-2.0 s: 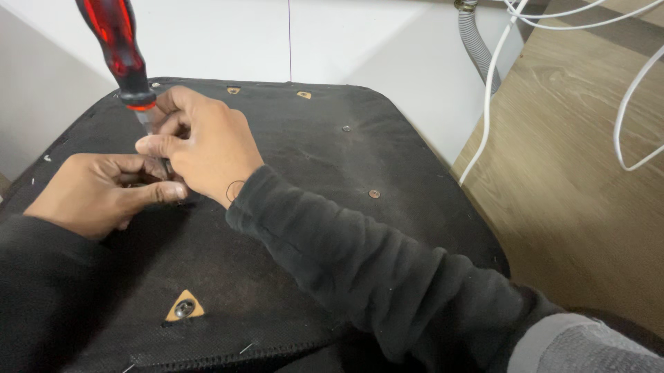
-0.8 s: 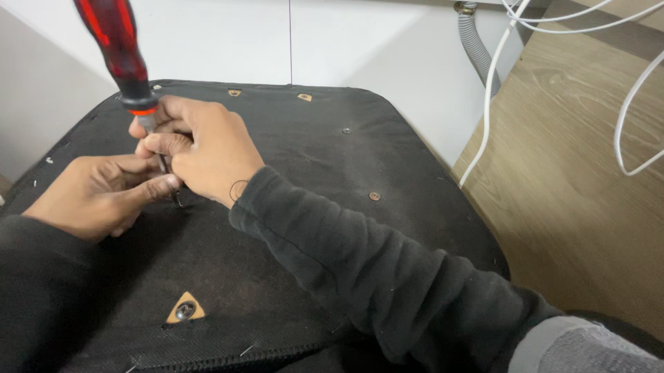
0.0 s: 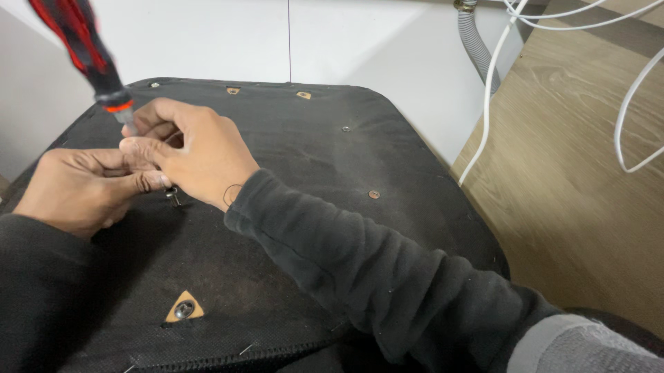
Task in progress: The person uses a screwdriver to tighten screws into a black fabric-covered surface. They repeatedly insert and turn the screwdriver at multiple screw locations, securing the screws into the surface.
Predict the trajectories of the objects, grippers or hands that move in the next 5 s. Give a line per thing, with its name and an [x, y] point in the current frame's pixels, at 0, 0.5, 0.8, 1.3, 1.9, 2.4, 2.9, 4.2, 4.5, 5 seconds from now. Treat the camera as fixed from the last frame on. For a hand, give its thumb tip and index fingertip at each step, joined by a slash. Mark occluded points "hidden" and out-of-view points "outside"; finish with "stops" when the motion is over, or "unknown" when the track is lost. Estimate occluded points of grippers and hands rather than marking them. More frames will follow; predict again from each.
red and black screwdriver: [113, 97] [130, 91] [122, 101] [124, 100] [122, 98] [134, 87] [153, 86] [136, 89] [107, 94] [134, 84]
left hand: [152, 177]/[156, 177] [155, 170]/[162, 175] [160, 181]/[157, 176] [164, 183]/[159, 187] [160, 181]/[161, 178] [164, 180]/[161, 179] [164, 179]/[169, 179] [160, 179]/[174, 173] [156, 176]/[157, 175] [152, 169]/[161, 165]
right hand: [128, 147]/[130, 133] [129, 145]/[136, 134] [138, 141]/[135, 138] [127, 141]/[143, 133] [135, 141]/[145, 130] [127, 137]/[131, 132] [149, 134]/[137, 116] [146, 130]/[141, 125] [124, 140]/[140, 130] [141, 132]/[131, 127]

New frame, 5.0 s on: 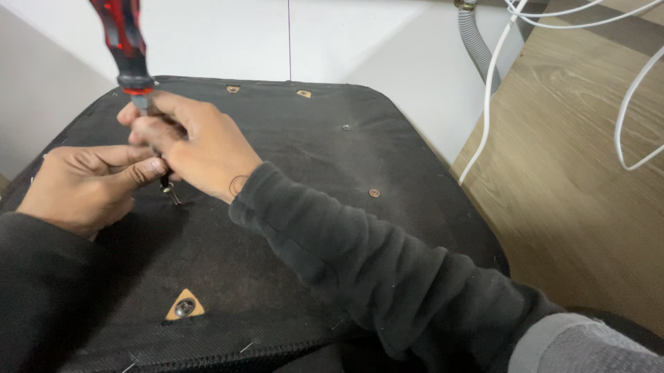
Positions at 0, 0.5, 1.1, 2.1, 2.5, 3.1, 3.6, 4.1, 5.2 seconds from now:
red and black screwdriver: [136, 82] [134, 85] [119, 92] [135, 71] [181, 75] [184, 133] [187, 156] [182, 159] [182, 159]
long silver bolt: [172, 196] [173, 199] [178, 190] [161, 175] [129, 159] [150, 185] [150, 185] [150, 185] hidden
short dark bolt: hidden hidden hidden hidden hidden [98, 163] [124, 145] hidden hidden
left hand: [153, 167]/[162, 164] [172, 185]/[170, 174] [190, 204]/[164, 200] [170, 193]/[152, 180] [126, 167]/[134, 157] [135, 163]/[151, 148] [133, 159]/[133, 127] [125, 145]/[128, 147] [163, 214]/[145, 204]
right hand: [142, 130]/[132, 125] [142, 127]/[135, 122] [129, 136]/[134, 128] [132, 121]/[124, 106] [169, 102]/[157, 112] [212, 148]/[211, 157] [208, 160]/[207, 150] [149, 162]/[150, 147] [159, 193]/[178, 182]

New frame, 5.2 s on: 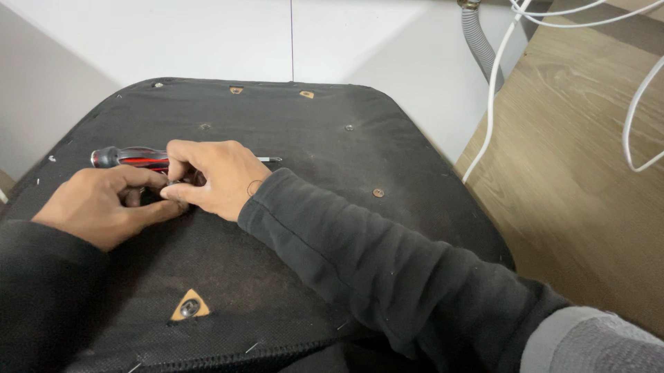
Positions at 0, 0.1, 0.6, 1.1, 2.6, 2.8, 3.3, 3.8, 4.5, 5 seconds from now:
left hand: [169, 213]/[150, 204] [181, 204]/[164, 187] [184, 198]/[171, 188] [181, 199]/[171, 191] [183, 203]/[175, 155] [172, 202]/[155, 158] [176, 199]/[166, 162] [177, 204]/[167, 157] [174, 204]/[163, 158] [179, 206]/[163, 152]
right hand: [164, 192]/[183, 181] [163, 192]/[187, 183] [158, 193]/[187, 180] [155, 201]/[183, 185] [156, 191]/[181, 183] [157, 199]/[186, 181] [154, 190]/[172, 176] [141, 189]/[169, 183] [158, 197]/[179, 183] [144, 193]/[166, 181]

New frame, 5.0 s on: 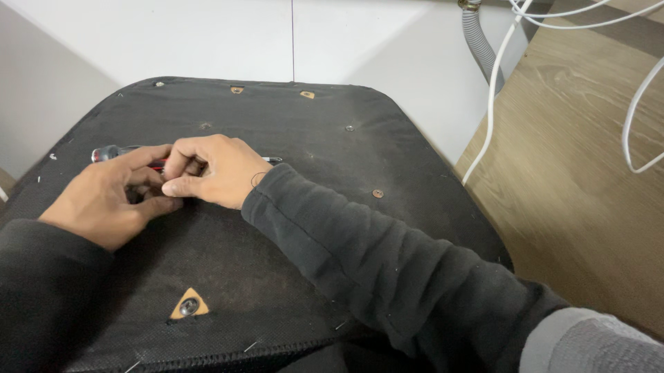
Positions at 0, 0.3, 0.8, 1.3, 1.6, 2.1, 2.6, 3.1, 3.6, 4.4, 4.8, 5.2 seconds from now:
red and black screwdriver: [187, 160] [187, 160] [187, 160] [187, 160] [187, 160] [187, 160] [187, 160] [187, 160] [187, 160] [187, 160] [190, 159] [186, 127]
left hand: [179, 205]/[164, 151] [175, 201]/[163, 152] [180, 203]/[169, 156] [179, 209]/[174, 147] [183, 204]/[170, 147] [178, 202]/[165, 155] [181, 202]/[172, 157] [182, 205]/[168, 155] [179, 203]/[164, 158] [185, 203]/[170, 155] [188, 207]/[189, 157] [184, 207]/[190, 158]
right hand: [145, 192]/[167, 180] [159, 197]/[179, 181] [142, 193]/[167, 182] [161, 194]/[188, 185] [160, 195]/[185, 186] [165, 200]/[184, 187] [158, 189]/[170, 183] [165, 192]/[186, 183] [166, 199]/[189, 188] [165, 193]/[188, 183] [212, 164]/[212, 155] [209, 133]/[209, 132]

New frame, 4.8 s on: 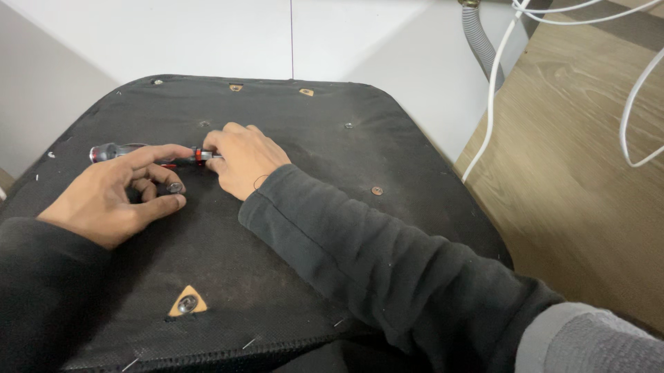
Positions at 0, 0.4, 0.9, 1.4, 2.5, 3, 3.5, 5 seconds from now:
red and black screwdriver: [189, 156] [184, 125] [176, 68] [155, 88] [140, 85] [129, 91] [133, 97] [138, 99]
left hand: [187, 205]/[188, 155] [183, 205]/[188, 155] [183, 203]/[173, 175] [181, 201]/[173, 184] [161, 179]/[160, 166] [164, 178]/[172, 169] [167, 182]/[175, 174] [168, 180]/[170, 186]
right hand: [211, 161]/[210, 153] [207, 130]/[207, 130] [169, 101]/[156, 94] [152, 119]/[139, 115] [148, 122]/[128, 122] [149, 135]/[136, 129] [142, 137]/[135, 127] [143, 140]/[152, 137]

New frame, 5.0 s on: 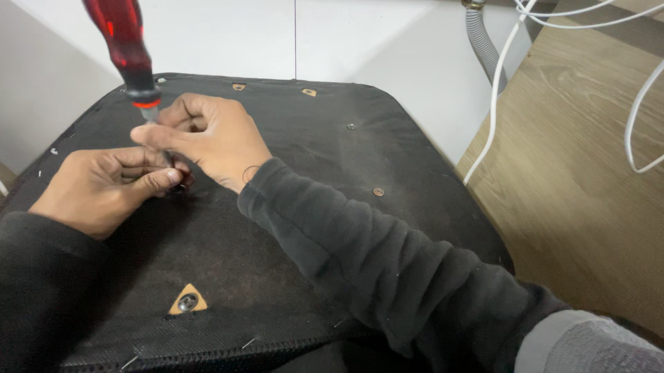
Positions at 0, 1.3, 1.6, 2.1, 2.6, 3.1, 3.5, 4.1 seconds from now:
red and black screwdriver: [143, 95] [148, 100] [139, 96] [143, 102] [142, 97] [146, 107] [148, 109] [138, 104]
left hand: [172, 177]/[174, 182] [169, 181]/[174, 175] [168, 174]/[173, 165] [168, 174]/[173, 168] [169, 176]/[174, 167] [169, 179]/[175, 169] [170, 181]/[175, 172] [172, 179]/[181, 177]
right hand: [148, 136]/[157, 133] [142, 131]/[143, 125] [140, 129]/[143, 120] [144, 141]/[157, 132] [152, 139]/[141, 129] [145, 142]/[156, 138] [150, 146]/[161, 142] [146, 133]/[143, 127]

